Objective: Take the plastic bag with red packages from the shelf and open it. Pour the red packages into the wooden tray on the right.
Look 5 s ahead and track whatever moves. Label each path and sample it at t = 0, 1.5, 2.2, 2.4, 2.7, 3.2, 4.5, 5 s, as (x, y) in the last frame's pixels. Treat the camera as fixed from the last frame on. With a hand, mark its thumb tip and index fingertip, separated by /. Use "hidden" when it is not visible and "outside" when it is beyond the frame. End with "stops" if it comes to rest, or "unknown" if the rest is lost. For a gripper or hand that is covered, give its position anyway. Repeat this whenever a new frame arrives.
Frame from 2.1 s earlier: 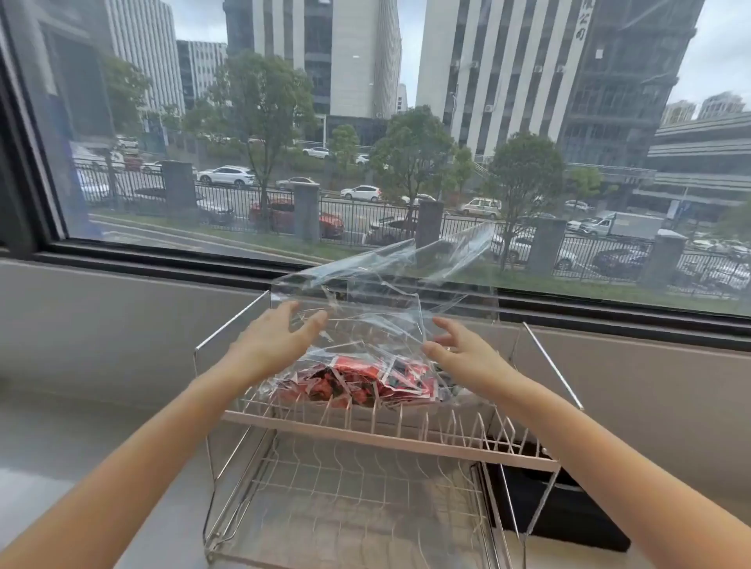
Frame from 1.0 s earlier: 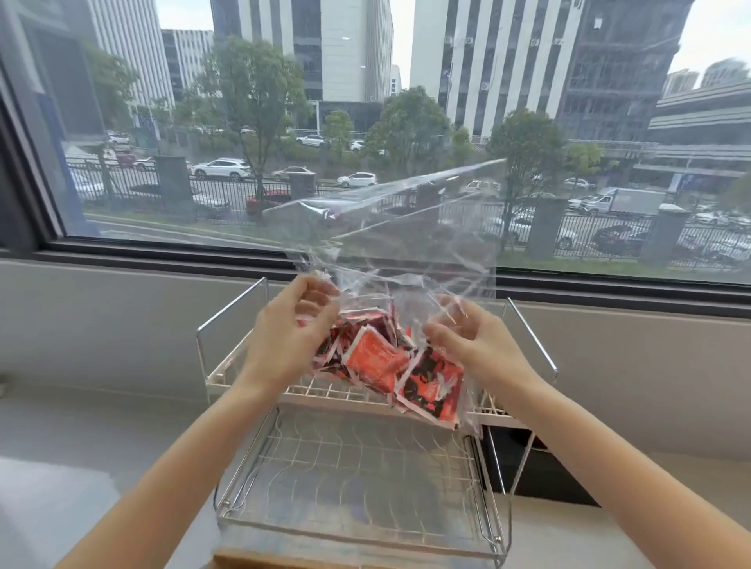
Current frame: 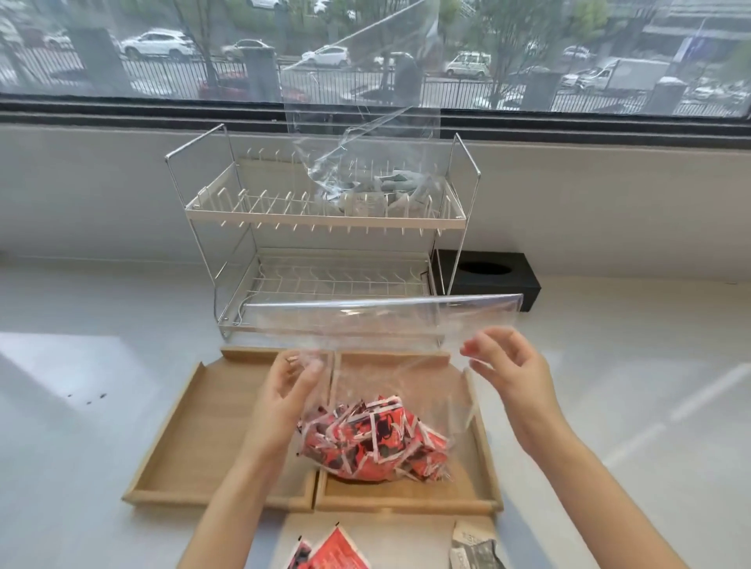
clear plastic bag: (385, 381) (378, 381) (384, 388) (382, 386) (381, 372) (386, 360) (376, 361) (380, 361)
bunch of red packets: (375, 440) (368, 449) (373, 452) (378, 454) (377, 454) (381, 454) (376, 440) (378, 444)
left hand: (327, 365)/(322, 358) (324, 350)/(324, 314) (316, 338)/(321, 342) (307, 336)/(315, 341) (308, 337)/(315, 340) (308, 333)/(315, 335) (346, 439)/(314, 389) (347, 444)/(320, 404)
right hand: (470, 337)/(472, 336) (350, 300)/(350, 307) (426, 342)/(419, 357) (438, 311)/(430, 315) (448, 293)/(432, 310) (485, 256)/(479, 269) (423, 432)/(430, 403) (420, 441)/(431, 433)

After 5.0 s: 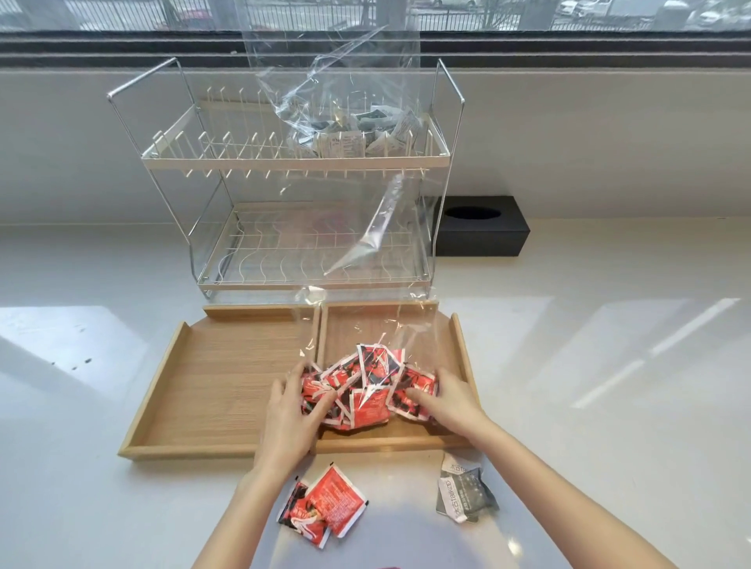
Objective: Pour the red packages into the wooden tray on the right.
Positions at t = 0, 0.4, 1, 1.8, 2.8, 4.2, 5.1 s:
clear plastic bag: (366, 311) (382, 343) (396, 374) (401, 314) (369, 188) (368, 352) (362, 365)
bunch of red packets: (367, 389) (385, 398) (395, 402) (393, 353) (390, 379) stops
left hand: (337, 391)/(308, 355) (335, 429)/(319, 385) (314, 393)/(322, 376) (276, 277)/(290, 279) (194, 124)/(212, 117) (283, 351)/(270, 339) (278, 326)/(283, 322)
right hand: (409, 384)/(420, 376) (443, 395)/(452, 381) (486, 372)/(481, 358) (519, 223)/(512, 218) (536, 58)/(528, 45) (454, 327)/(455, 321) (439, 305)/(442, 292)

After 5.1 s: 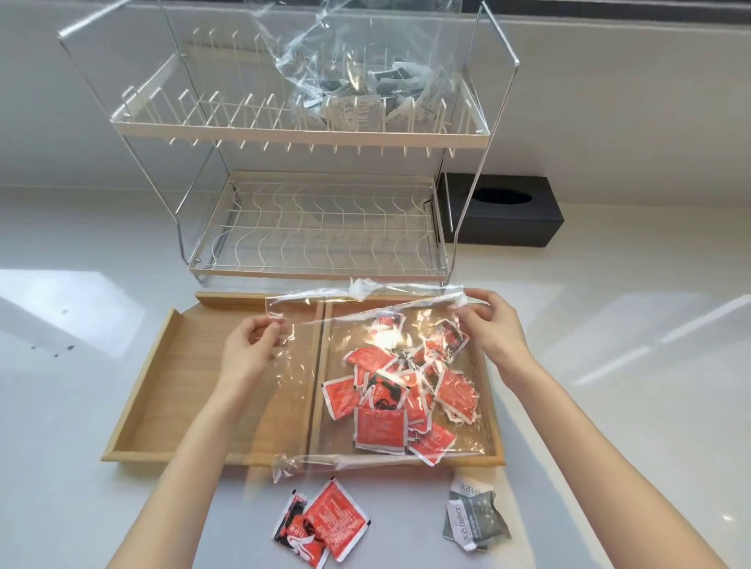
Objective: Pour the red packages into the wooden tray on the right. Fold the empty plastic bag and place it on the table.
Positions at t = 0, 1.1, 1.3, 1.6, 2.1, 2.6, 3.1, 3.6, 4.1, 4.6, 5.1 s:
clear plastic bag: (370, 375) (433, 380) (472, 372) (553, 373) (599, 355) (558, 343) (559, 345) stops
left hand: (276, 324)/(282, 319) (287, 318)/(296, 318) (317, 299)/(330, 307) (389, 277)/(400, 270) (495, 290)/(508, 280) (500, 311)/(485, 277) (533, 340)/(516, 300) (539, 320)/(522, 275) (474, 312)/(451, 253) (372, 258)/(339, 184) (279, 61)/outside
right hand: (459, 309)/(463, 293) (579, 277)/(574, 267) (623, 268)/(619, 268) (692, 276)/(732, 275) (687, 297)/(687, 290) (611, 311)/(614, 289) (560, 334)/(567, 301) (557, 325)/(569, 282) (519, 316)/(534, 254) (437, 277)/(454, 196) (416, 106)/(445, 20)

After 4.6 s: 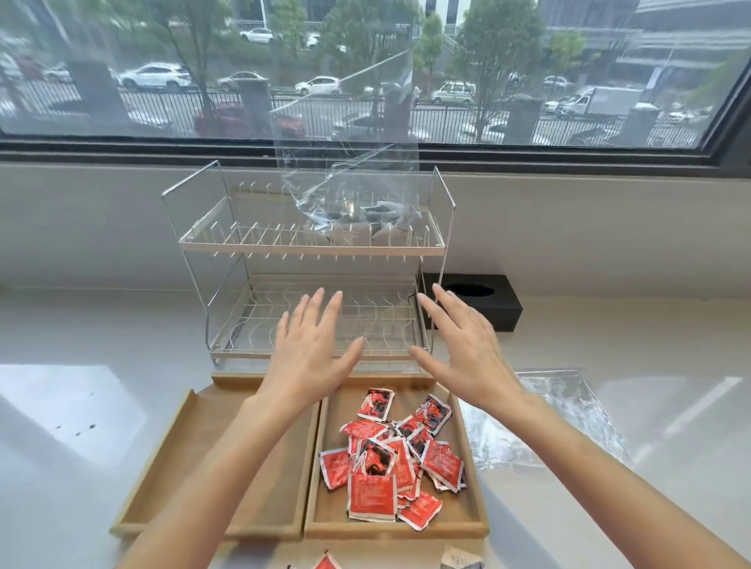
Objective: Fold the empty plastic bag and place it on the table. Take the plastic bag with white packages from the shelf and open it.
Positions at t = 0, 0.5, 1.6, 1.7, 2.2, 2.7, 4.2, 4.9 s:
clear plastic bag: (352, 158) (352, 158) (345, 125) (342, 100) (308, 199) (295, 353) (252, 397) (249, 396)
bunch of white and grey packets: (361, 223) (361, 223) (351, 205) (345, 193) (323, 305) (318, 421) (273, 435) (273, 437)
left hand: (361, 331)/(338, 281) (303, 210)/(285, 174) (260, 96)/(261, 94) (244, 56)/(244, 53) (184, 152)/(184, 149) (188, 336)/(193, 339) (202, 346)/(208, 330) (205, 357)/(196, 343)
right hand: (409, 344)/(417, 287) (388, 233)/(403, 186) (409, 118)/(405, 114) (412, 89)/(409, 85) (403, 185)/(393, 182) (374, 349)/(367, 347) (223, 335)/(210, 357) (204, 345)/(196, 350)

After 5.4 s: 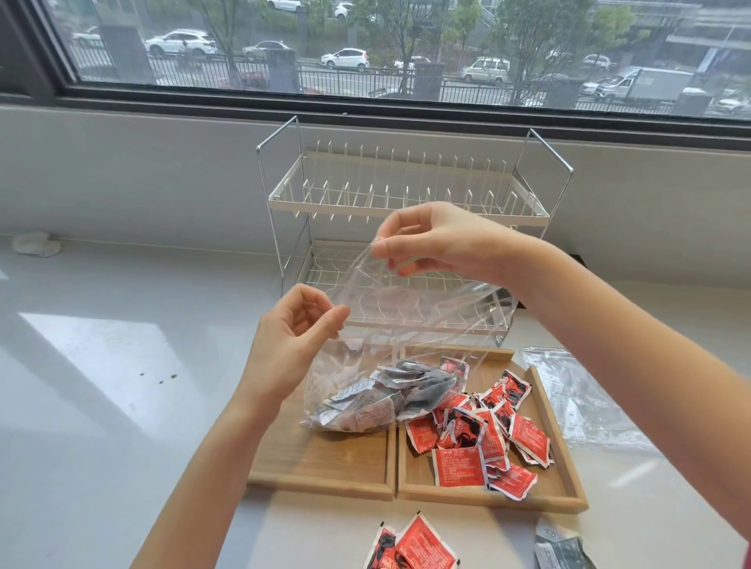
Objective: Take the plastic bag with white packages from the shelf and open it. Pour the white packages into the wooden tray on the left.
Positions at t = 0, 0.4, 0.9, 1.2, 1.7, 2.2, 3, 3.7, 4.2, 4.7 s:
clear plastic bag: (393, 340) (393, 342) (394, 332) (394, 330) (396, 328) (394, 325) (377, 325) (398, 318) (348, 368) (332, 391)
bunch of white and grey packets: (381, 397) (381, 397) (381, 398) (382, 398) (382, 398) (383, 397) (378, 401) (373, 399) (350, 447) (331, 436)
left hand: (346, 312)/(335, 315) (346, 309)/(334, 314) (328, 303)/(317, 311) (324, 296)/(320, 302) (312, 290)/(307, 293) (299, 286)/(296, 289) (325, 357)/(290, 303) (340, 387)/(334, 388) (289, 414)/(291, 426) (273, 474)/(277, 436)
right hand: (371, 252)/(370, 247) (374, 285)/(365, 306) (399, 221)/(387, 279) (424, 251)/(433, 262) (470, 251)/(462, 260) (492, 231)/(483, 234) (437, 388)/(453, 335) (426, 363)/(435, 367) (411, 394)/(417, 402) (404, 455)/(408, 424)

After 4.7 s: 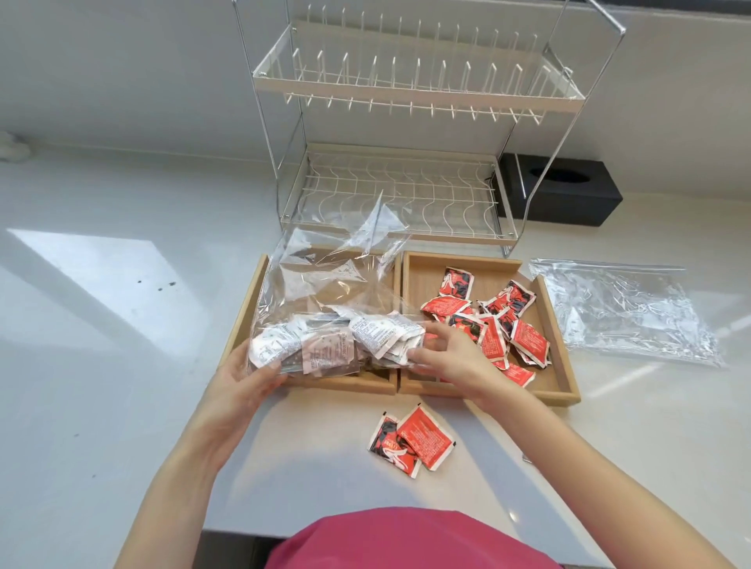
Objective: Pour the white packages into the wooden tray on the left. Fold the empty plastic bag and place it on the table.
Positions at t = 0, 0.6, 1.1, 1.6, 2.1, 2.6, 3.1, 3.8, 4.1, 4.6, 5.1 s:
clear plastic bag: (334, 293) (320, 289) (305, 219) (306, 120) (405, 99) (423, 282) (410, 307) (399, 314) (405, 320) (418, 319) (426, 322)
bunch of white and grey packets: (334, 344) (318, 315) (315, 279) (312, 299) stops
left hand: (279, 369)/(280, 336) (221, 298)/(230, 284) (156, 144)/(178, 158) outside (261, 84)/(260, 47) (327, 317)/(328, 310) (329, 344)/(336, 345) (319, 282)/(318, 292) (318, 277)/(328, 273) (326, 288)/(338, 258) (314, 276)/(321, 270)
right hand: (407, 354)/(411, 327) (410, 272)/(408, 269) (418, 137)/(414, 146) outside/(459, 2) (556, 62)/(561, 37) (500, 327)/(505, 308) (501, 371)/(498, 345) (482, 273)/(487, 264) (481, 278)/(485, 253) (512, 276)/(508, 247) (532, 280)/(522, 245)

